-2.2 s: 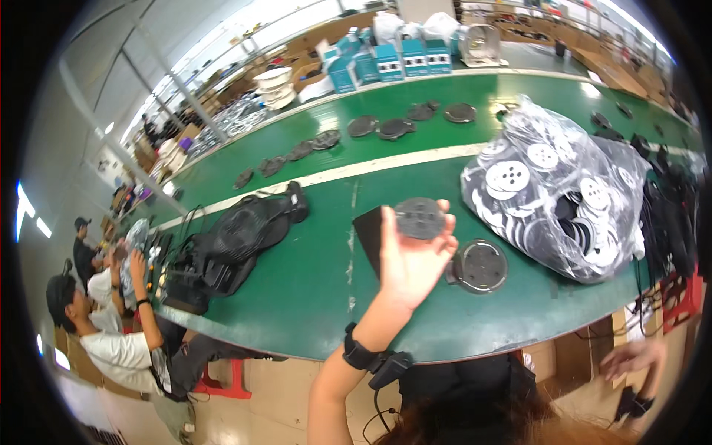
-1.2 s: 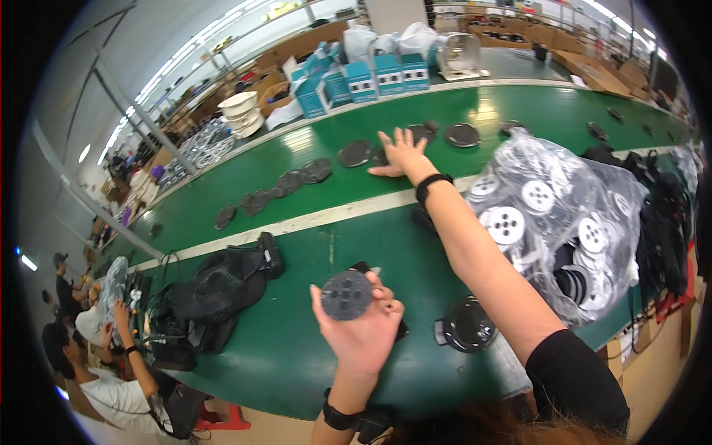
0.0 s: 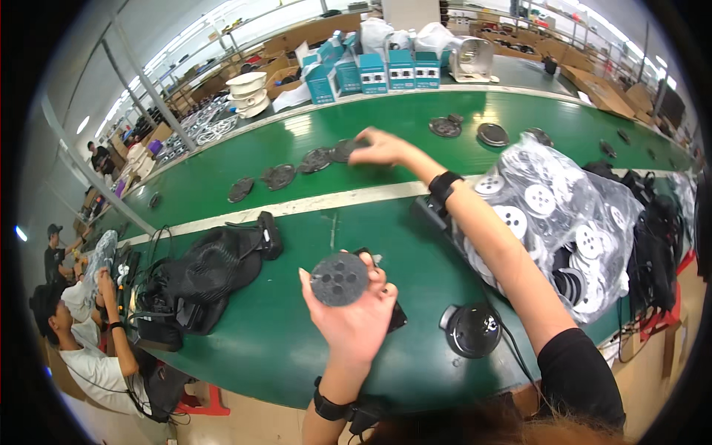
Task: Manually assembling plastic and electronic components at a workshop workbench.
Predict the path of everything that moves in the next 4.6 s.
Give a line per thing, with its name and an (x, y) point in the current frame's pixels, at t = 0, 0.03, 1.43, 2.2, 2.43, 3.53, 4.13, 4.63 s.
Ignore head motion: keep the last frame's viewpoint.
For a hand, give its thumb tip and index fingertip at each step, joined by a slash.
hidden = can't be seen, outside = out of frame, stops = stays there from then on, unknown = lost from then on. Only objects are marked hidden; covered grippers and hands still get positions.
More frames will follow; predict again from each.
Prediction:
black round adhesive pad: (338, 279) (340, 278) (458, 313) (539, 278) (536, 283) (536, 297) (527, 316) (530, 325)
smoky translucent plastic lid: (473, 330) (473, 330) (473, 330) (515, 320) (507, 321) (457, 329) (456, 332) (485, 334)
stacked smoky lids with black pad: (354, 149) (350, 154) (354, 241) stops
left hand: (305, 269)/(348, 256) (304, 269)/(348, 254) (415, 339)/(494, 281) (516, 371)/(528, 336) (507, 360)/(519, 327) (471, 340)/(427, 308) (454, 341)/(448, 317) (444, 344)/(477, 316)
right hand: (362, 154)/(371, 136) (355, 175)/(358, 152) (475, 337)/(470, 326) (544, 300)/(561, 262) (535, 312)/(554, 264) (546, 308)/(544, 259) (535, 334)/(532, 276) (534, 356)/(530, 287)

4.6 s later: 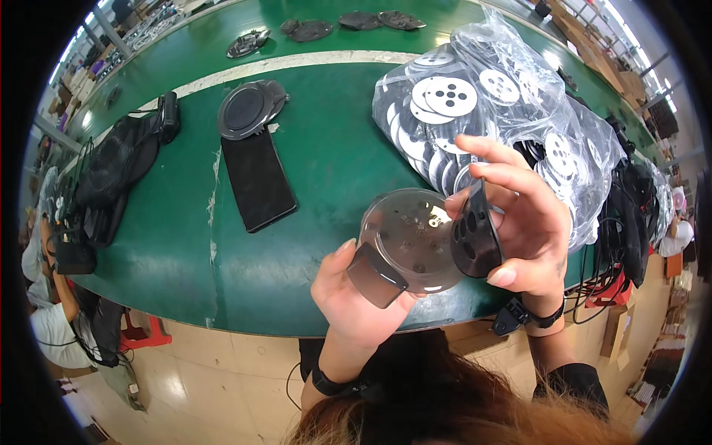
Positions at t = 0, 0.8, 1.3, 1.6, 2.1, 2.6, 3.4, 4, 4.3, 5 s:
black round adhesive pad: (475, 230) (452, 241) (437, 254) (433, 254) (433, 260) (429, 259) (401, 242) (409, 243) (406, 241) (418, 228)
smoky translucent plastic lid: (409, 243) (404, 265) (424, 267) (431, 266) (434, 269) (435, 266) (401, 246) (421, 251) (417, 253) (443, 245)
left hand: (337, 243)/(393, 208) (410, 331)/(357, 196) (417, 338)/(372, 196) (422, 343)/(375, 199) (430, 340)/(375, 199) (426, 343)/(374, 196) (296, 265)/(355, 178) (372, 247)/(361, 200) (383, 247)/(362, 207) (414, 249)/(381, 210)
right hand: (479, 287)/(478, 165) (464, 296)/(458, 192) (456, 294)/(461, 223) (452, 292)/(461, 225) (452, 292)/(462, 229) (445, 302)/(454, 222) (441, 301)/(459, 198) (446, 233)/(439, 225) (450, 223)/(439, 222) (435, 235)/(435, 220)

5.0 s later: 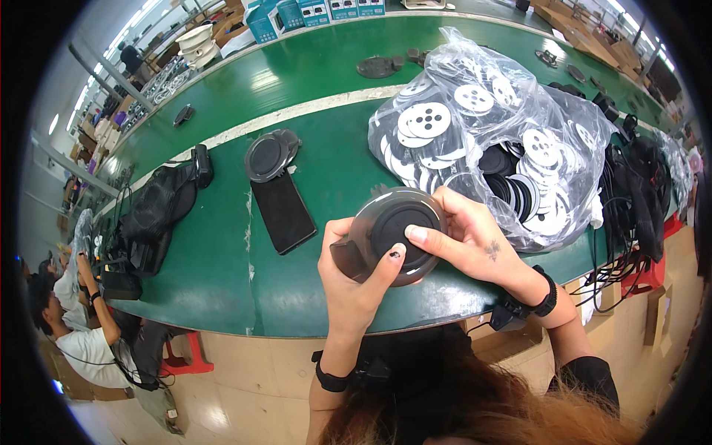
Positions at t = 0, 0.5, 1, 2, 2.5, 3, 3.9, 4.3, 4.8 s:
black round adhesive pad: (403, 233) (407, 221) (396, 217) (390, 220) (421, 214) (447, 198) (408, 254) (426, 229) (403, 233)
smoky translucent plastic lid: (397, 236) (400, 225) (388, 225) (383, 229) (377, 238) (372, 248) (422, 324) (409, 307) (373, 257)
left hand: (400, 249)/(374, 223) (345, 234)/(369, 211) (365, 239)/(371, 214) (362, 237)/(365, 211) (316, 236)/(347, 219) (302, 259)/(334, 236) (347, 288)/(397, 308) (320, 297)/(383, 295) (318, 292)/(344, 262)
right hand: (414, 236)/(420, 226) (415, 238)/(421, 187) (415, 253)/(413, 215) (411, 256)/(408, 231) (454, 212)/(445, 201) (493, 189)/(490, 192) (439, 283)/(421, 213) (451, 249)/(429, 177) (434, 256)/(443, 201)

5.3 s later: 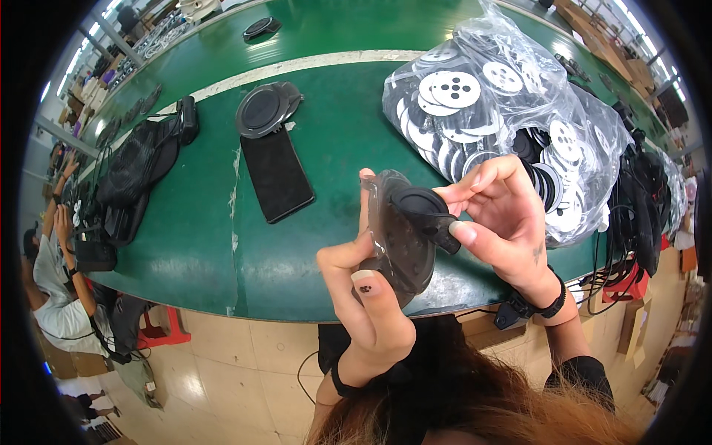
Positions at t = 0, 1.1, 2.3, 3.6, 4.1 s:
black round adhesive pad: (425, 214) (406, 237) (436, 246) (416, 6) outside
smoky translucent plastic lid: (398, 236) (392, 237) (433, 232) (416, 7) outside
bunch of smoky plastic lids: hidden hidden (174, 61) (174, 61) (212, 65)
left hand: (342, 279)/(355, 238) (330, 284)/(360, 240) (398, 255)/(368, 234) (96, 31)/(107, 30) (227, 76)/(212, 61)
right hand: (455, 234)/(477, 182) (430, 283)/(471, 223) (430, 243)/(425, 189) (408, 32)/(432, 23) (375, 88)/(379, 54)

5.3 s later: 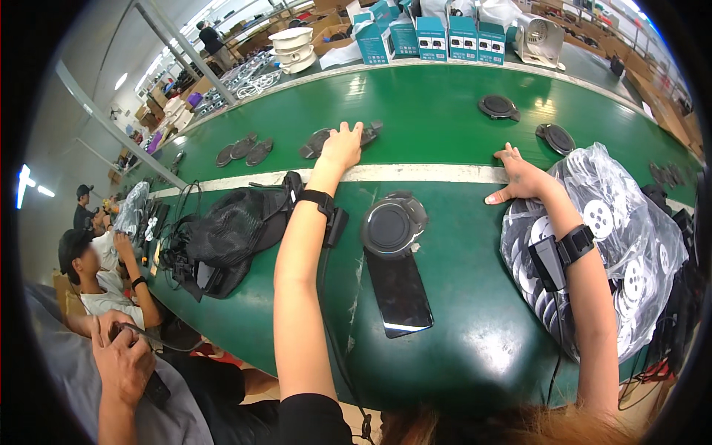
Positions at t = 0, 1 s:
left hand: (358, 147)/(355, 127) (374, 138)/(363, 131)

